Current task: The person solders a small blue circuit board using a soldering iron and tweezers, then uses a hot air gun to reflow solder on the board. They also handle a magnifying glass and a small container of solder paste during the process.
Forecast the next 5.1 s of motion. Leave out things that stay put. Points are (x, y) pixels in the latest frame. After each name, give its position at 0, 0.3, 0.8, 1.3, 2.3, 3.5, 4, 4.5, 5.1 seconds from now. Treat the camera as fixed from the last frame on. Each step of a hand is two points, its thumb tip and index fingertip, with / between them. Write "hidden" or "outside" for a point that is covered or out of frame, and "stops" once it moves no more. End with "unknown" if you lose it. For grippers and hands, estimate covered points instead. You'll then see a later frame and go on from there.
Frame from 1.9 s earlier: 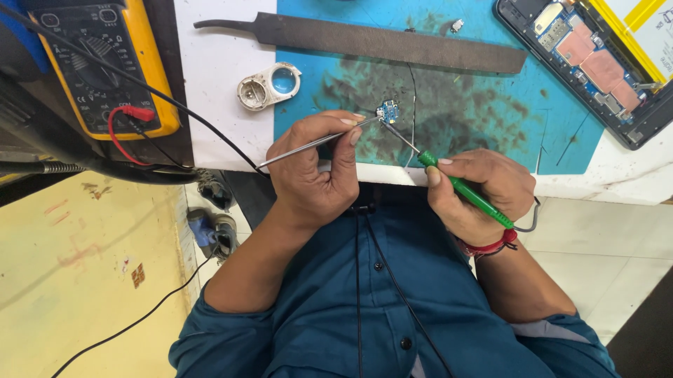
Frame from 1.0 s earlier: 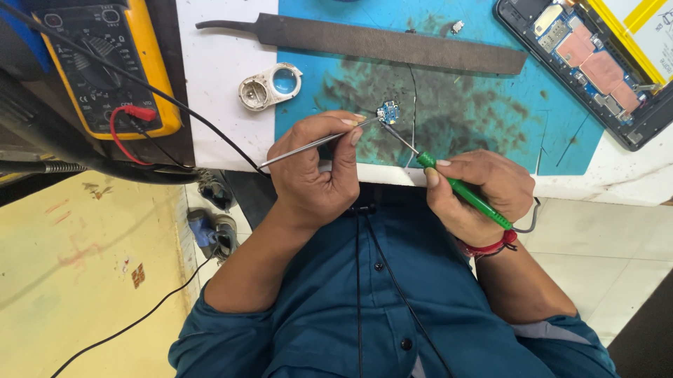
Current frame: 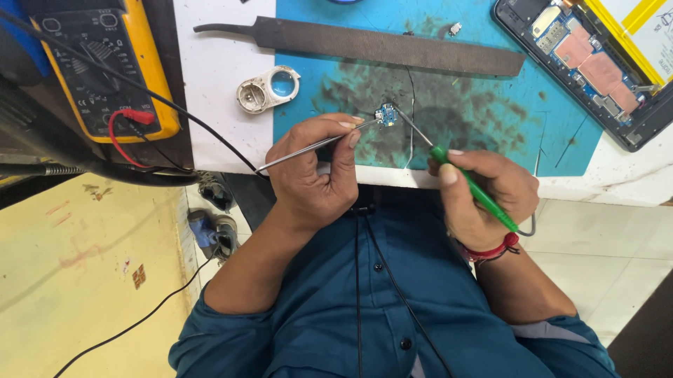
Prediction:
green soldering iron: (469, 185) (460, 193) (457, 191) (458, 192) (456, 191) (454, 188) (481, 152) (437, 73) (517, 46)
metal tweezers: (314, 146) (315, 147) (316, 151) (317, 150) (318, 151) (320, 148) (310, 146) (289, 148) (269, 147)
flat metal file: (372, 46) (372, 46) (372, 46) (372, 46) (372, 46) (372, 46) (372, 46) (376, 43) (364, 28)
left hand: (354, 129)/(342, 125) (356, 131)/(344, 127) (358, 132)/(346, 128) (358, 131)/(347, 127) (359, 132)/(347, 128) (359, 130)/(348, 127) (352, 134)/(338, 128) (329, 137)/(314, 127) (308, 132)/(294, 123)
right hand: (443, 171)/(453, 160) (429, 167)/(448, 164) (426, 166)/(444, 166) (426, 167)/(444, 166) (425, 165)/(444, 165) (424, 164)/(442, 163) (451, 128)/(457, 103) (431, 67)/(420, 56) (494, 43)/(489, 17)

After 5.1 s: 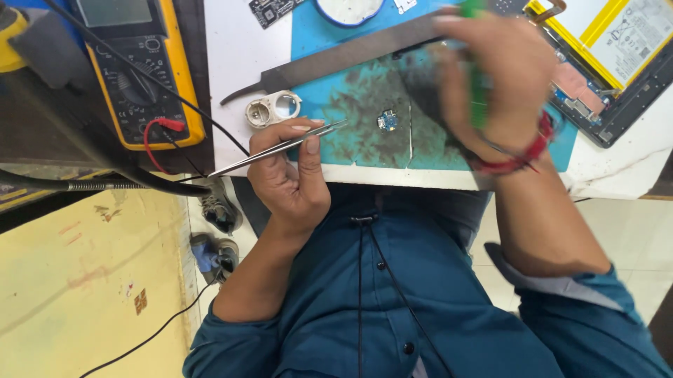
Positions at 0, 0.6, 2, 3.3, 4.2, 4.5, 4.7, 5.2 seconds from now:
green soldering iron: (476, 58) hidden (466, 94) (444, 112) (472, 102) (544, 112) (538, 112) (458, 173)
metal tweezers: (279, 149) (292, 149) (313, 145) (321, 148) stops
left hand: (312, 136)/(300, 128) (326, 137)/(312, 129) (341, 133)/(324, 121) (346, 136)/(329, 125) (347, 136)/(330, 128) (349, 136)/(332, 124) (352, 134)/(336, 123) (358, 134)/(342, 132)

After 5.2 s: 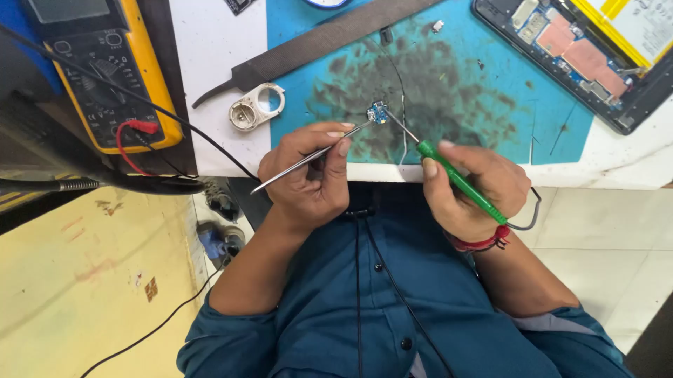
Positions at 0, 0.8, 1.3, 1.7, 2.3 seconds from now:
green soldering iron: (456, 178) (446, 190) stops
right hand: (433, 158)/(449, 148) (419, 165)/(432, 163) stops

